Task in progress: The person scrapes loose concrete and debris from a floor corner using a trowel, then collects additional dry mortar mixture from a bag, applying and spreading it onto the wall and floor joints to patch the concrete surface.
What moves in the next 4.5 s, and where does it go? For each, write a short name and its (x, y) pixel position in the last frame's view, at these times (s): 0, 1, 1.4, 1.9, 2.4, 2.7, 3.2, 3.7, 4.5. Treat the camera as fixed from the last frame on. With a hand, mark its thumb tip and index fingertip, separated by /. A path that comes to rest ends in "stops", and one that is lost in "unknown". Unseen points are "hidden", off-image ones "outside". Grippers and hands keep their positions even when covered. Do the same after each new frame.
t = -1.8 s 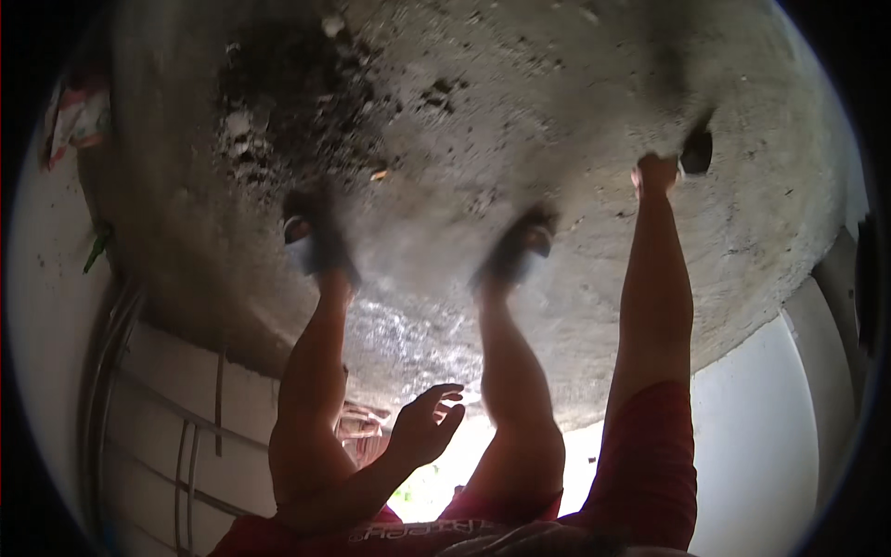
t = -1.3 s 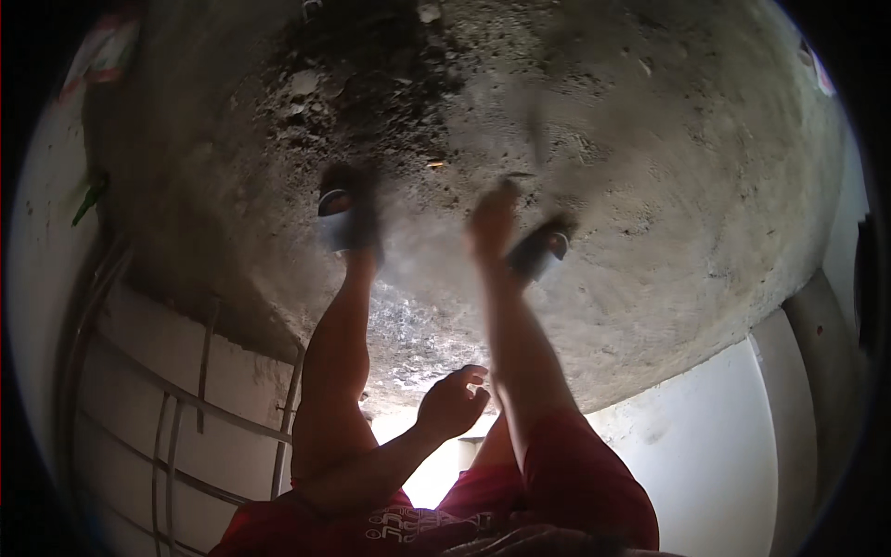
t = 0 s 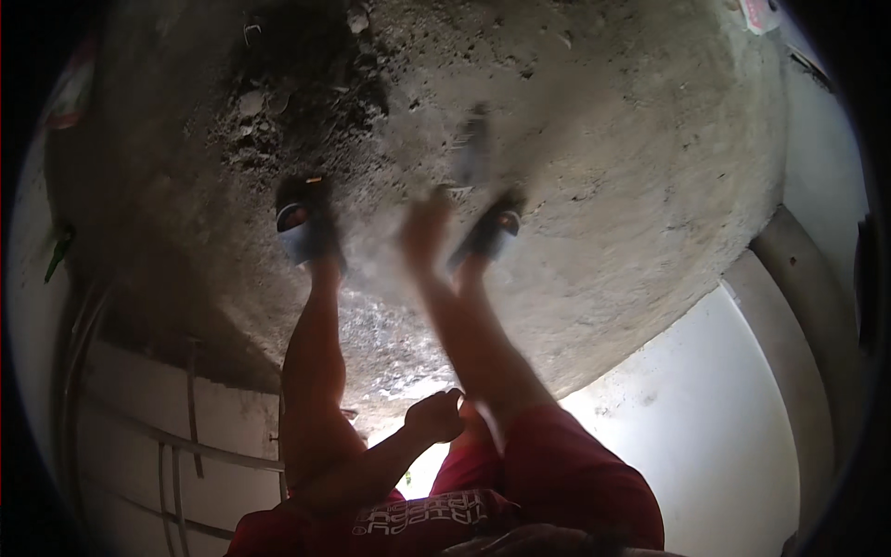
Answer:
metal trowel: (468, 164) (622, 58) (448, 72) outside outside outside (405, 76) (363, 104) (377, 58)
left hand: (467, 418)/(465, 396) (489, 401)/(482, 380) (491, 405)/(489, 381) (493, 404)/(500, 380) (499, 391)/(504, 369) (502, 391)/(509, 373) (476, 365)/(488, 352) (457, 372)/(466, 360) (464, 372)/(476, 365)
right hand: (413, 199)/(437, 187) (566, 72)/(585, 69) (439, 118)/(445, 92) (488, 30)/(505, 21) (471, 54)/(486, 33) (426, 33)/(442, 2) (426, 138)/(425, 111) (327, 161)/(343, 141) (368, 111)/(387, 91)

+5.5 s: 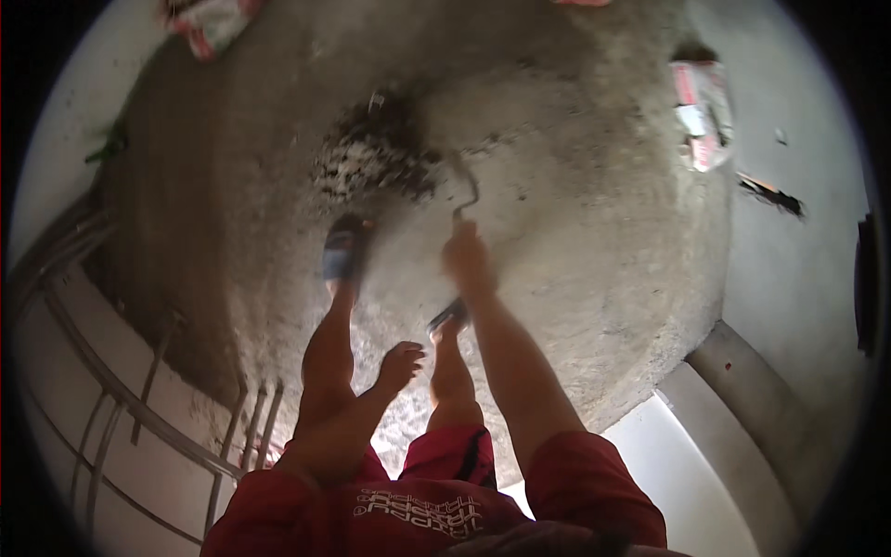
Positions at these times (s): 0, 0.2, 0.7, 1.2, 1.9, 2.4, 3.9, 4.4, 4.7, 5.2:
metal trowel: (464, 178) (497, 242) (621, 358) (692, 299) (605, 159) (575, 146) (490, 108) (556, 70) (446, 109) (503, 147)
left hand: (415, 348)/(420, 346) (347, 330)/(356, 325) (397, 398)/(376, 374) (653, 344)/(639, 331) (606, 183)/(584, 191) (566, 156)/(562, 158) (498, 138)/(496, 136) (546, 99)/(540, 105) (470, 143)/(470, 149) (494, 179)/(496, 175)
right hand: (453, 243)/(464, 232) (486, 296)/(490, 278) (580, 381)/(584, 377) (646, 413)/(649, 376) (611, 302)/(602, 282) (586, 303)/(582, 300) (577, 317)/(566, 304) (570, 311)/(560, 301) stops

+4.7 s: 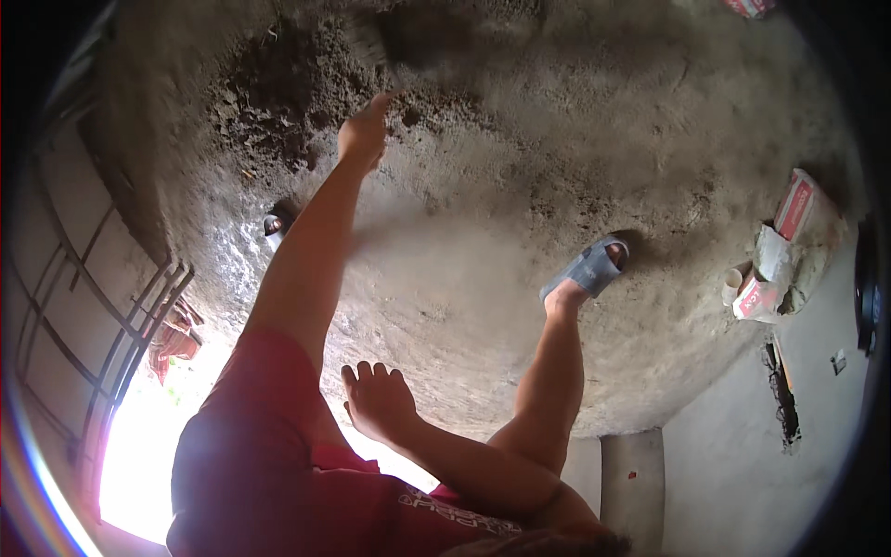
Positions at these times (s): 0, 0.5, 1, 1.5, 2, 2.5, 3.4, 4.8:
metal trowel: (373, 53) (456, 129) (441, 159) (402, 144) (324, 79) outside (286, 54) (166, 150)
left hand: (387, 111)/(393, 117) (415, 169)/(427, 163) (377, 200)/(391, 192) (380, 177)/(383, 169) (338, 113)/(341, 113) (484, 41)/(478, 47) (297, 64)/(312, 78) (168, 217)/(177, 211)
right hand: (349, 403)/(352, 372) (358, 398)/(361, 375) (358, 400)/(361, 369) (352, 404)/(357, 379) (354, 396)/(358, 365) (354, 382)/(359, 353) (341, 383)/(347, 349) (429, 356)/(442, 330)

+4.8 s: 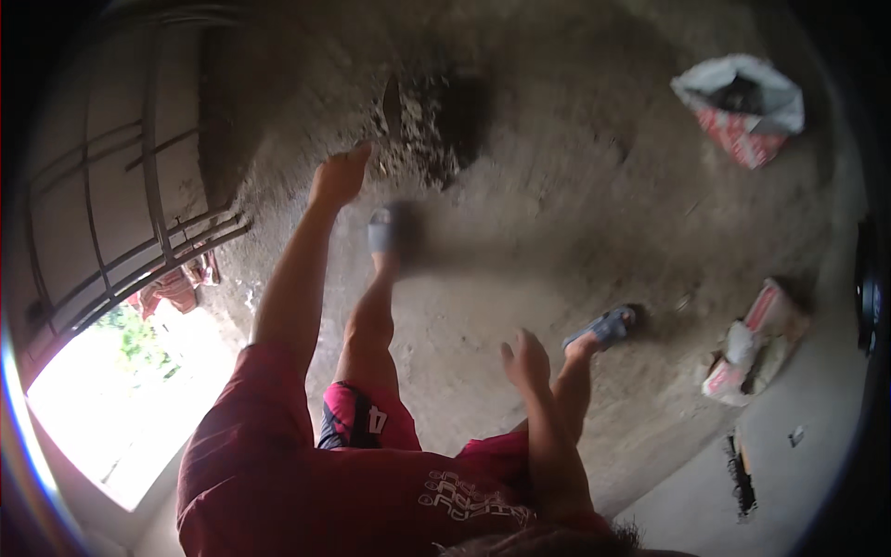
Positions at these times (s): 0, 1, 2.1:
metal trowel: (390, 111) (270, 225) (674, 154)
left hand: (364, 157)/(362, 159) (280, 252)/(282, 255) (632, 248)/(613, 208)
right hand: (504, 344)/(517, 330) (524, 483)/(529, 472) (617, 481)/(617, 484)

